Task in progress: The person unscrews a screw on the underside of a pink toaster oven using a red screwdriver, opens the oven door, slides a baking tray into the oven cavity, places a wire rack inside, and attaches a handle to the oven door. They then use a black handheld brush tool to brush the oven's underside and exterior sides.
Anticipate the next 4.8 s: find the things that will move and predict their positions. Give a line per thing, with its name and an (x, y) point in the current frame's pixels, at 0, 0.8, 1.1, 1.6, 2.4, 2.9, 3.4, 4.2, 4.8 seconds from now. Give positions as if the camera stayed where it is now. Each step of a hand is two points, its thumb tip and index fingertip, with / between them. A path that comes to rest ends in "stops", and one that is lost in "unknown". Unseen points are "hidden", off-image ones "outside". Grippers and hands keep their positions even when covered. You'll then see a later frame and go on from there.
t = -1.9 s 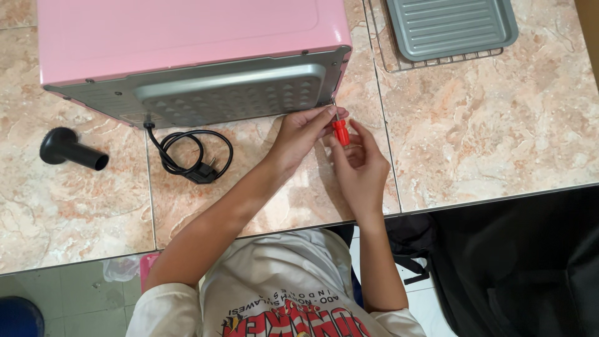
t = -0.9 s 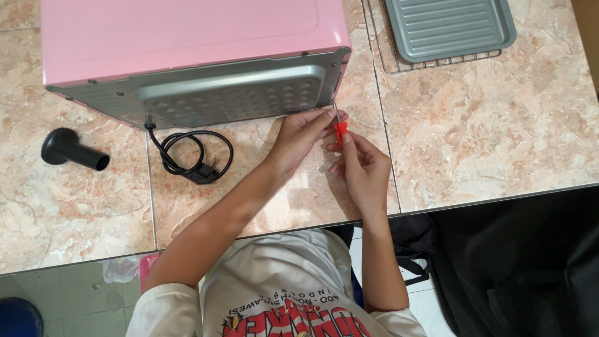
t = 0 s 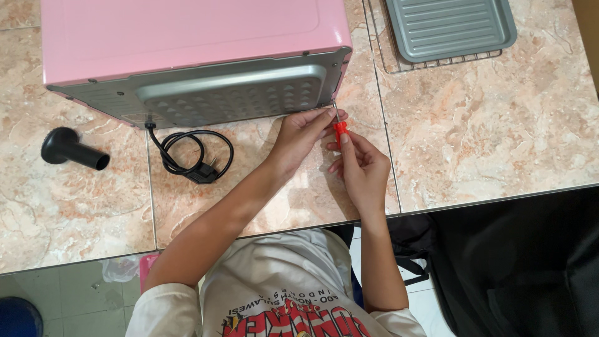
red screwdriver: (341, 128) (344, 114) (353, 103) (377, 98) (389, 81) (358, 48) (364, 94) (369, 92) (371, 102)
left hand: (328, 112)/(341, 112) (332, 103)/(338, 90) (337, 94)/(343, 81) (361, 89)/(365, 75) (375, 71)/(386, 73) (346, 38)/(355, 37) (345, 89)/(348, 76) (348, 85)/(353, 73) (341, 95)/(347, 84)
right hand: (344, 139)/(337, 131) (352, 123)/(343, 116) (357, 115)/(351, 110) (377, 109)/(371, 103) (395, 89)/(375, 90) (354, 64)/(363, 53) (362, 104)/(360, 97) (364, 103)/(362, 93) (368, 110)/(365, 103)

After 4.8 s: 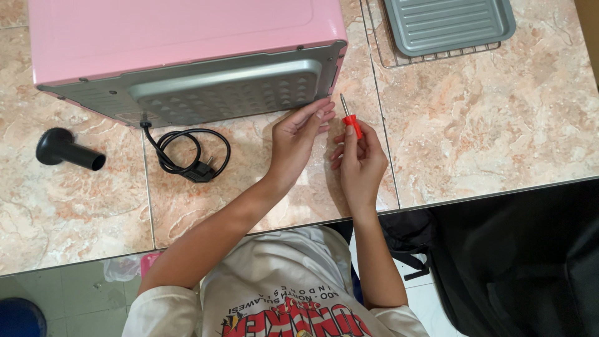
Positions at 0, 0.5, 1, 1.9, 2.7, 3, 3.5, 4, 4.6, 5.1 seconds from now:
red screwdriver: (351, 123) (327, 139) (248, 174) (128, 187) (117, 178) stops
pink toaster oven: (191, 50) (191, 50) (191, 50) (191, 50) (191, 50) (191, 50) (191, 50) (191, 50) (255, 21) (281, 38)
left hand: (319, 112)/(327, 99) (315, 130)/(321, 119) (246, 168)/(248, 158) (134, 174)/(122, 167) (126, 181)/(116, 176) (171, 172)/(164, 167) (231, 149)/(205, 125) (253, 132)/(178, 109) (256, 133)/(181, 111) (228, 118)/(176, 96)
right hand: (349, 130)/(346, 121) (324, 145)/(331, 132) (260, 182)/(257, 163) (155, 191)/(151, 171) (182, 198)/(173, 180) (237, 175)/(231, 161) (369, 100)/(372, 93) (379, 23)/(352, 22) outside (393, 18)/(369, 1)

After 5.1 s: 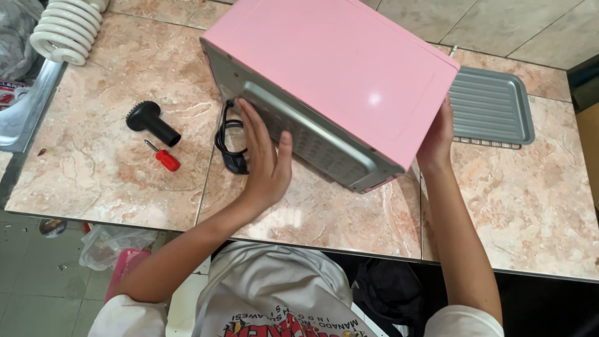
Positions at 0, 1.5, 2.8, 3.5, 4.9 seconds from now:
pink toaster oven: (329, 86) (327, 89) (305, 96) (309, 91) (334, 73)
left hand: (285, 134)/(244, 102) (277, 165)/(254, 125) (229, 136)/(202, 113) (299, 195)/(251, 160) (210, 65)/(228, 54)
right hand: (449, 95)/(428, 77) (420, 109)/(394, 94) (366, 145)/(360, 125) (423, 53)/(387, 46) (428, 146)/(414, 121)

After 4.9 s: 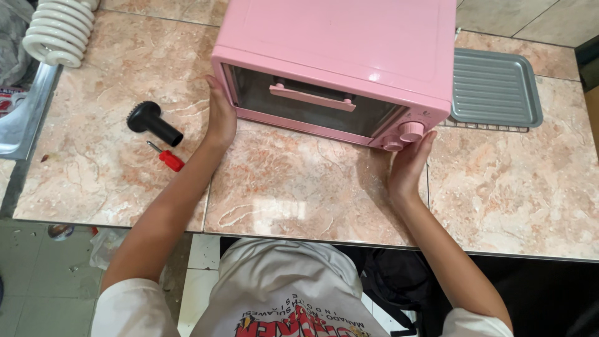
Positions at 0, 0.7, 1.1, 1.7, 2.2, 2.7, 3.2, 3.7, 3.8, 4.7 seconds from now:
glass oven door with pink handle: (309, 105) (309, 105) (309, 105) (312, 95) (312, 110) (303, 150) (302, 155) (299, 157) stops
left hand: (207, 61)/(224, 48) (220, 68)/(239, 51) (222, 70)/(234, 50) (275, 100)/(266, 78) (272, 115)/(269, 106) (267, 179)/(264, 168) (268, 187)/(264, 177) (266, 189)/(259, 191) (269, 192)/(258, 198) (279, 195)/(279, 186)
right hand: (434, 135)/(419, 109) (432, 105)/(413, 83) (423, 105)/(401, 91) (350, 117)/(358, 100) (352, 126)/(353, 116) (338, 189)/(338, 176) (339, 203)/(347, 197) (332, 196)/(328, 182) (333, 197)/(328, 183) (326, 198)/(326, 186)

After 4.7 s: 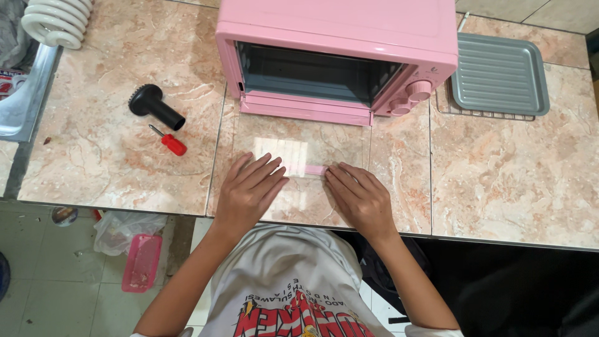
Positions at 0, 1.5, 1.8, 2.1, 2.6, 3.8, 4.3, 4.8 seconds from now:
gray ridged baking tray: (498, 75) (498, 75) (498, 79) (501, 80) (537, 106) (306, 152) (303, 128) (304, 111)
left hand: (282, 180)/(281, 172) (435, 116)/(430, 97) (442, 111)/(436, 86) (447, 110)/(445, 85) (455, 140)/(453, 101) (246, 150)/(251, 134) (246, 122)/(248, 107) (243, 122)/(245, 107)
right hand: (329, 185)/(329, 172) (560, 89)/(555, 88) (535, 97)/(537, 92) (539, 97)/(542, 91) (579, 148)/(585, 137) (365, 187)/(367, 168) (365, 163)/(366, 145) (364, 147)/(366, 131)

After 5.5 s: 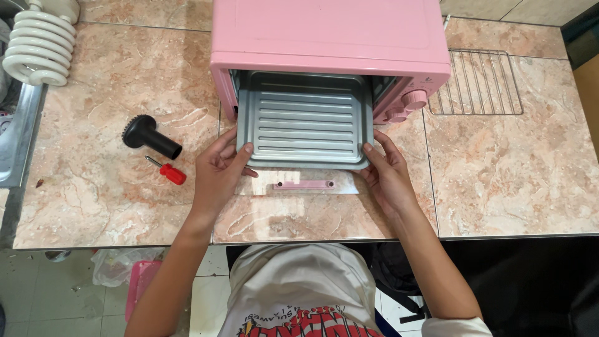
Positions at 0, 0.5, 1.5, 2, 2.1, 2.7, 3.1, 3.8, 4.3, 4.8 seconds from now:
gray ridged baking tray: (305, 120) (305, 119) (305, 104) (304, 90) (304, 88) (305, 86) (306, 92) (306, 92) hidden hidden
metal wire rack: (473, 82) (473, 82) (473, 82) (473, 82) (473, 82) (473, 82) (473, 82) (473, 82) (473, 82) (537, 72)
left hand: (250, 146)/(245, 123) (249, 147)/(246, 124) (266, 130)/(277, 125) (270, 105)/(289, 115) (270, 102)/(288, 112) (274, 96)/(290, 106) (338, 137)/(348, 143) (435, 151)/(434, 146) (438, 127)/(436, 98) (436, 128)/(433, 101)
right hand: (368, 145)/(366, 131) (370, 149)/(364, 136) (356, 128)/(332, 136) (354, 108)/(330, 115) (354, 106)/(330, 112) (351, 101)/(328, 107) (388, 145)/(373, 151) (535, 81)/(527, 86) (504, 96)/(512, 90) (504, 105)/(505, 99)

